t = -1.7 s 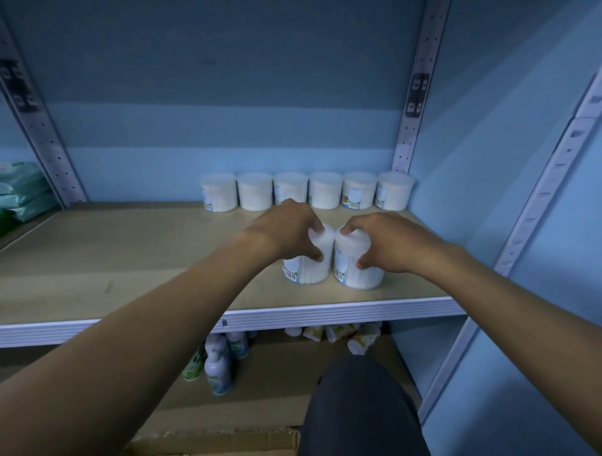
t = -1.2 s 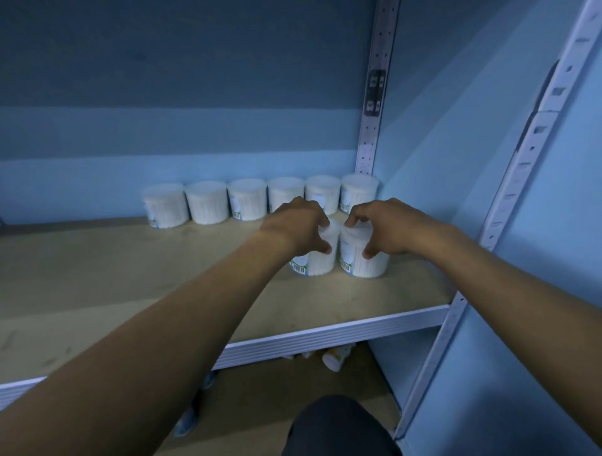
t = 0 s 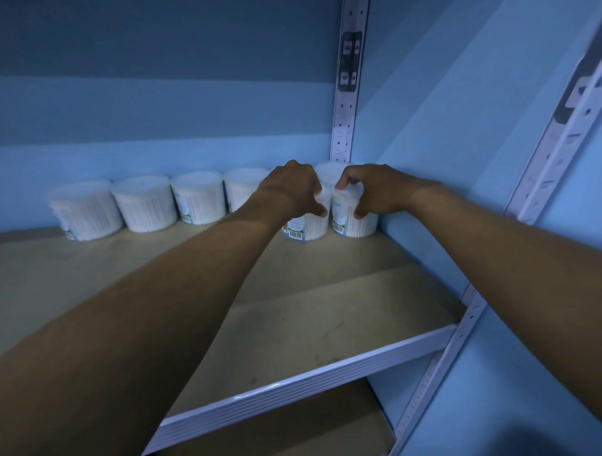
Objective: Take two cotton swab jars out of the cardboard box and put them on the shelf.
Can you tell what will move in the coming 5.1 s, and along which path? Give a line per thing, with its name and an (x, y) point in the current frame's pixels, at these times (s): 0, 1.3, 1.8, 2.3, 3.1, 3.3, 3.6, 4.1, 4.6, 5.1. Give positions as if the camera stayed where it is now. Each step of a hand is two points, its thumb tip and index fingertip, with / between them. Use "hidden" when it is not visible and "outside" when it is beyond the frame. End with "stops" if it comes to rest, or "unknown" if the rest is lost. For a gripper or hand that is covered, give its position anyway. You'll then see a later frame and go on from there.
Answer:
white cotton swab jar: (354, 212) (359, 199) stops
left hand: (327, 211)/(307, 198) (206, 345)/(197, 268) outside outside outside outside outside outside outside outside
right hand: (357, 218)/(340, 188) (247, 355)/(229, 284) outside outside outside outside outside outside outside outside

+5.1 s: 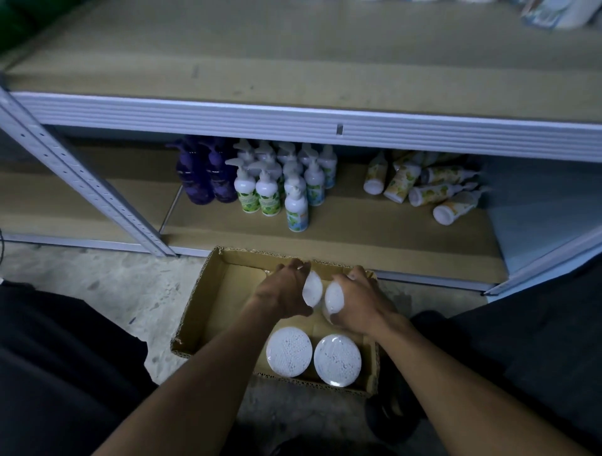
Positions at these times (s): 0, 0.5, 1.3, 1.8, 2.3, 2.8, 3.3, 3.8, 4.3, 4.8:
white cotton swab jar: (309, 290) (306, 268) (411, 47) (442, 35) (443, 34) (439, 37) (441, 15) outside outside outside
white cotton swab jar: (337, 299) (351, 274) (567, 40) (564, 47) (554, 46) (549, 38) (544, 10) outside outside outside
left hand: (313, 311)/(307, 258) (311, 285)/(302, 238) (493, 43)/outside (511, 27)/outside (467, 40)/outside (455, 35)/outside (454, 8)/outside outside outside outside
right hand: (328, 316)/(333, 280) (345, 289)/(340, 226) (526, 21)/outside (518, 12)/outside (519, 59)/outside (538, 42)/outside (531, 18)/outside outside outside outside

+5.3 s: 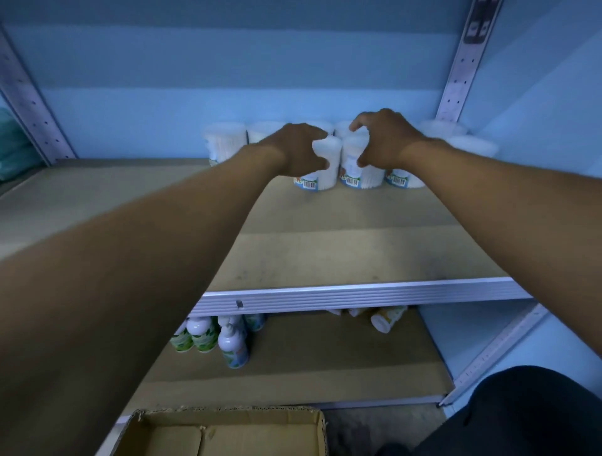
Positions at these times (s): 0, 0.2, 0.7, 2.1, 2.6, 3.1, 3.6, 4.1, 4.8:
white cotton swab jar: outside outside outside outside outside outside outside outside (145, 285)
white cotton swab jar: outside outside outside outside outside outside outside outside (249, 285)
left hand: (328, 161)/(323, 135) (308, 175)/(308, 151) (254, 320)/(256, 268) outside outside outside outside/(210, 446) outside/(156, 394) (212, 243)/(176, 212)
right hand: (360, 162)/(352, 130) (350, 176)/(345, 154) (305, 290)/(304, 238) outside outside outside outside/(249, 438) (207, 440)/(212, 347) (216, 239)/(248, 206)

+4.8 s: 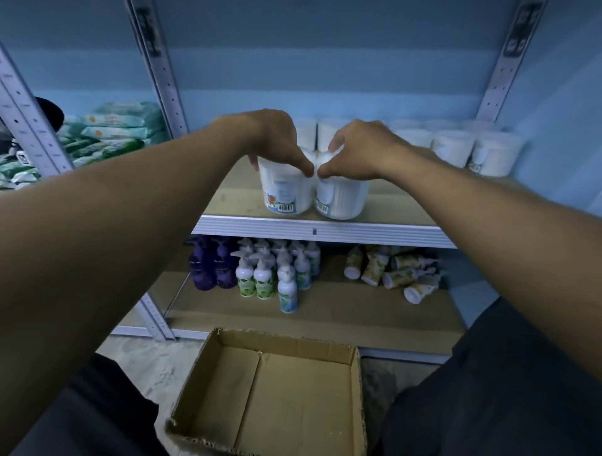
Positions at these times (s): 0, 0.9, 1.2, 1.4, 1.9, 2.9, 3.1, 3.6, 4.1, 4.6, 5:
white cotton swab jar: (287, 185) (288, 190) (289, 190) (289, 189) (291, 176) (296, 155) (296, 153) (297, 150) (297, 150) (293, 146) (293, 146)
white cotton swab jar: (340, 190) (338, 193) (337, 194) (337, 191) (335, 179) (332, 158) (332, 155) (332, 151) (331, 149) (334, 142) (334, 142)
left hand: (314, 175)/(288, 162) (302, 189)/(301, 163) (295, 185)/(297, 165) (297, 182)/(296, 163) (300, 168)/(300, 151) (306, 149)/(303, 136) (305, 146)/(302, 133) (306, 144)/(304, 132) (306, 144)/(302, 131) (336, 157)/(329, 128) (396, 165)/(390, 139)
right hand: (318, 171)/(334, 158) (333, 192)/(326, 161) (341, 190)/(326, 167) (339, 186)/(325, 163) (336, 172)/(323, 152) (334, 151)/(323, 135) (332, 150)/(322, 135) (333, 144)/(323, 130) (340, 143)/(324, 124) (391, 158)/(380, 132) (448, 172)/(450, 141)

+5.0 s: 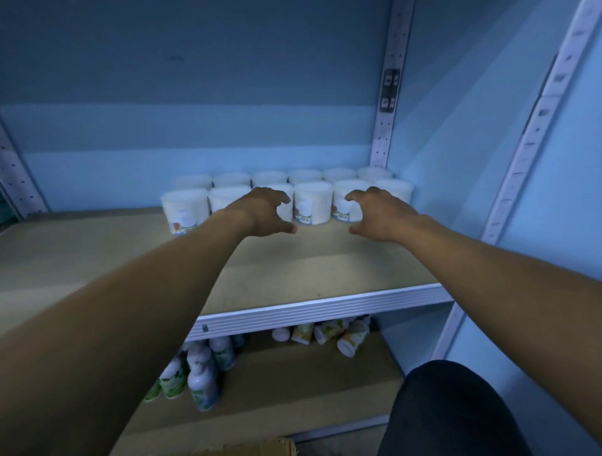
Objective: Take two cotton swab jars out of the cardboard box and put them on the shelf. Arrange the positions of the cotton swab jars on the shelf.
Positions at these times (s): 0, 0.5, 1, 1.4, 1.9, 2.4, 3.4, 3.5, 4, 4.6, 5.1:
white cotton swab jar: (349, 200) (349, 200) (349, 200) (353, 203) (351, 204) (356, 212) (369, 235) (370, 238) (371, 238) (376, 242) (374, 242)
white cotton swab jar: (396, 191) (396, 191) (396, 191) (389, 203) (390, 204) (397, 212) (420, 235) (422, 238) (423, 238) (430, 243) (430, 242)
left hand: (296, 228)/(288, 198) (363, 216)/(356, 186) (370, 203)/(362, 177) (362, 202)/(361, 179) (365, 204)/(361, 182) (369, 212)/(366, 187) (389, 241)/(380, 208) (391, 244)/(381, 210) (386, 242)/(379, 200) (403, 250)/(375, 210) (394, 244)/(384, 204)
right hand: (350, 229)/(347, 196) (388, 216)/(393, 184) (384, 202)/(391, 166) (379, 203)/(379, 178) (380, 203)/(379, 183) (386, 210)/(385, 188) (411, 229)/(407, 210) (420, 233)/(408, 213) (406, 234)/(404, 205) (429, 245)/(406, 213) (419, 239)/(405, 210)

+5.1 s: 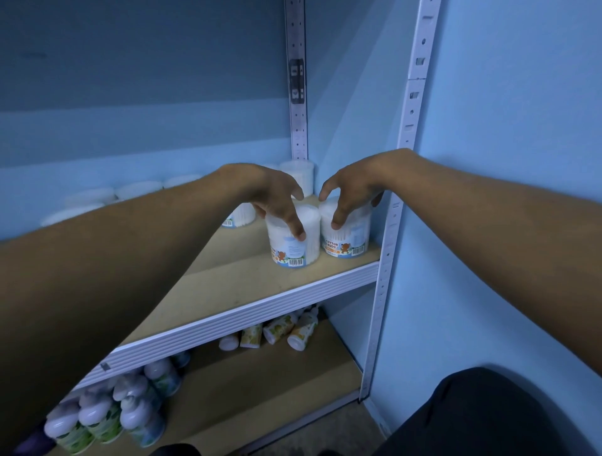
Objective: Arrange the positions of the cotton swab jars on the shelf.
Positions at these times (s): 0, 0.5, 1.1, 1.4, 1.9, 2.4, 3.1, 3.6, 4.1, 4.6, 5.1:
white cotton swab jar: (345, 229) (348, 232) (349, 234) (348, 233) (345, 235) (345, 236) (344, 236) (338, 247) stops
white cotton swab jar: (186, 204) (186, 204) (186, 204) (186, 204) (186, 204) (186, 204) (186, 204) (186, 204) (186, 204) (185, 213) (188, 216)
white cotton swab jar: (239, 216) (239, 216) (239, 216) (239, 216) (239, 216) (239, 216) (239, 216) (239, 216) (239, 216) (224, 206) (227, 209)
left hand: (308, 237)/(299, 197) (327, 232)/(298, 201) (326, 238)/(289, 216) (321, 236)/(300, 205) (325, 242)/(288, 220) (328, 235)/(290, 216) (328, 233)/(289, 215) (257, 212)/(235, 207) (180, 215)/(172, 189) (204, 204)/(198, 182) (208, 209)/(202, 184)
right hand: (332, 228)/(319, 200) (339, 230)/(317, 204) (345, 231)/(319, 207) (339, 229)/(318, 205) (342, 233)/(315, 210) (343, 233)/(315, 211) (344, 233)/(316, 212) (321, 206)/(303, 191) (237, 204)/(237, 180) (210, 209)/(211, 179) (216, 209)/(210, 183)

